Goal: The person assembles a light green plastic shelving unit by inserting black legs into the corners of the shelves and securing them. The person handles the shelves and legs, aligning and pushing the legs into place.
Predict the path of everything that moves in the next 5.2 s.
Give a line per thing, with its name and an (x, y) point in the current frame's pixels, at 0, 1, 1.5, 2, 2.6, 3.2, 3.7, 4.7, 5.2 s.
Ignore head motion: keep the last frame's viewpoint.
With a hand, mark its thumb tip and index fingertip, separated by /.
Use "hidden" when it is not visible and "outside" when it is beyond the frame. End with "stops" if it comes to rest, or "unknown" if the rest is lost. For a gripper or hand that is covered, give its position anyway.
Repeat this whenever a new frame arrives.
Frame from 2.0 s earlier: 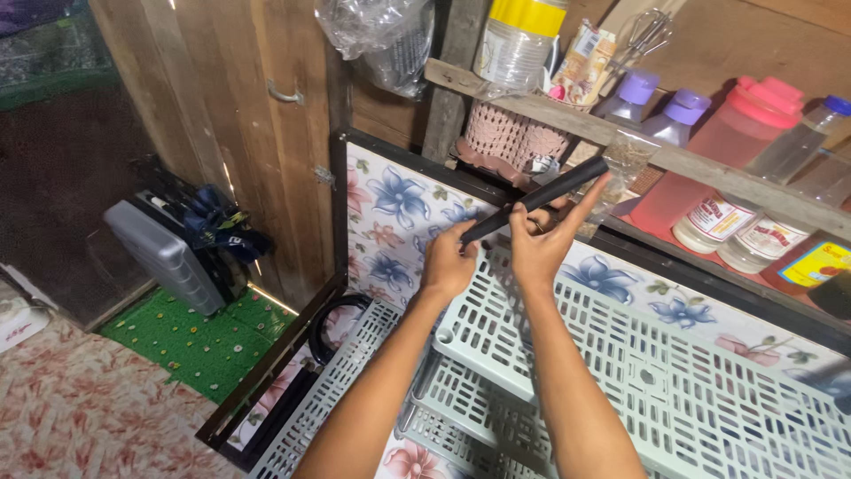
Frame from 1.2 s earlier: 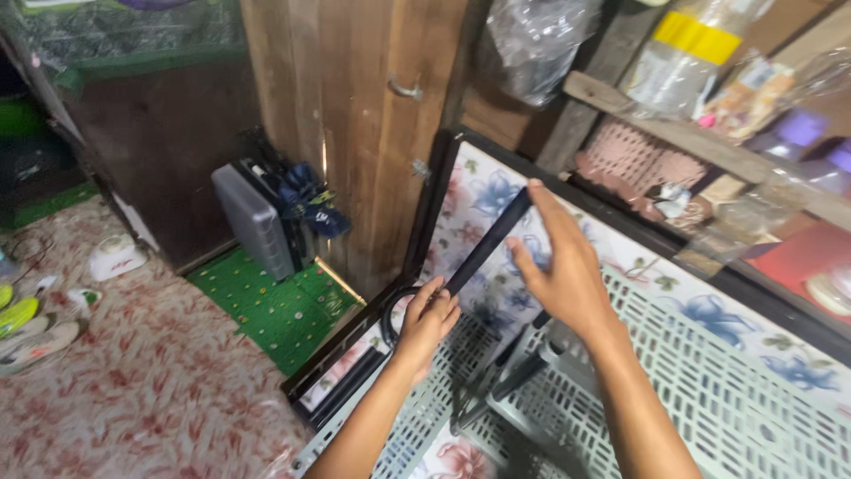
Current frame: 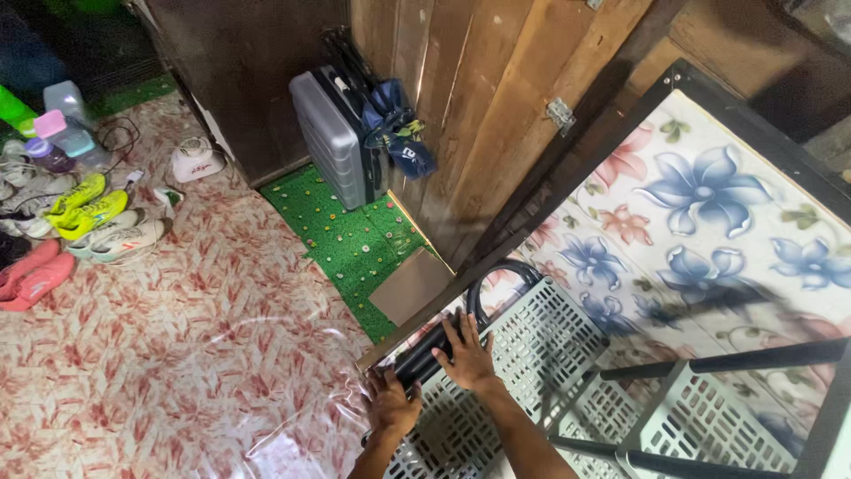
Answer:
black plastic tube leg: (425, 354) outside hidden hidden hidden hidden hidden hidden hidden
left hand: (417, 383)/(383, 364) outside outside outside outside outside outside outside outside
right hand: (432, 350)/(445, 316) outside outside outside outside outside outside unknown

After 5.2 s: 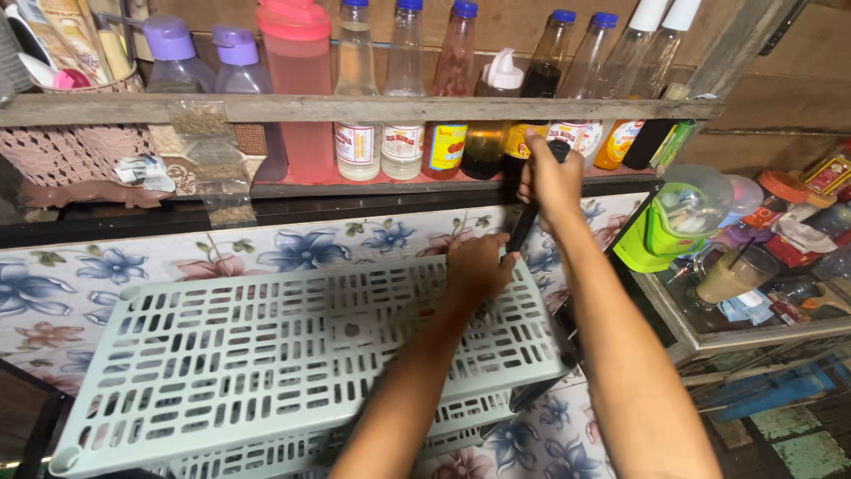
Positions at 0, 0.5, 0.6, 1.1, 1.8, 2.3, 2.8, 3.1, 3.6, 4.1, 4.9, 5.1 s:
right hand: (532, 136)/(532, 160) (539, 132)/(536, 146) (547, 128)/(535, 162) (527, 157)/(558, 154) (519, 182)/(547, 178) (528, 192)/(535, 177) (522, 203)/(539, 188) (506, 212)/(537, 195) (515, 209)/(534, 193) (520, 211)/(539, 190) (503, 216)/(532, 194) (511, 214)/(537, 190)

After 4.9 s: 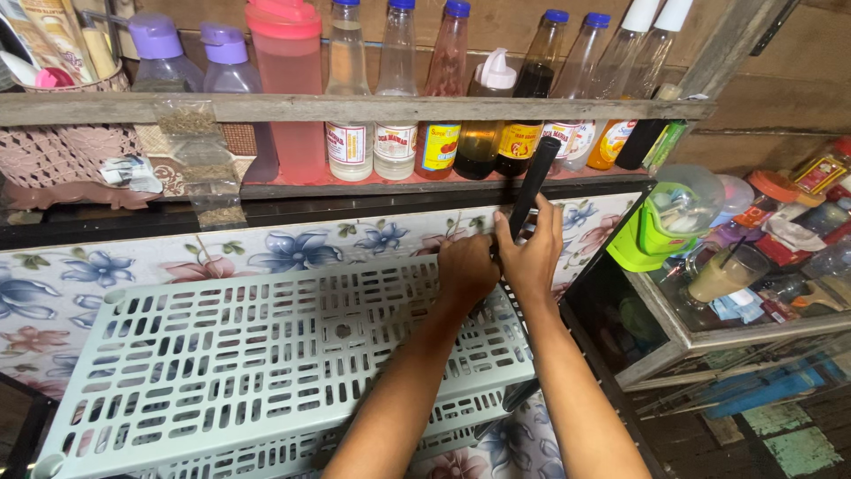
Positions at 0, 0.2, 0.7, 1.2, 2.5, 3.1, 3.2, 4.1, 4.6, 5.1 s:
right hand: (500, 216)/(528, 193) (508, 214)/(534, 190) (506, 217)/(536, 187) (502, 217)/(533, 194) (508, 216)/(537, 194) (516, 215)/(542, 189) (517, 218)/(547, 186) (502, 218)/(531, 199) (500, 217)/(528, 197) (500, 216)/(526, 195)

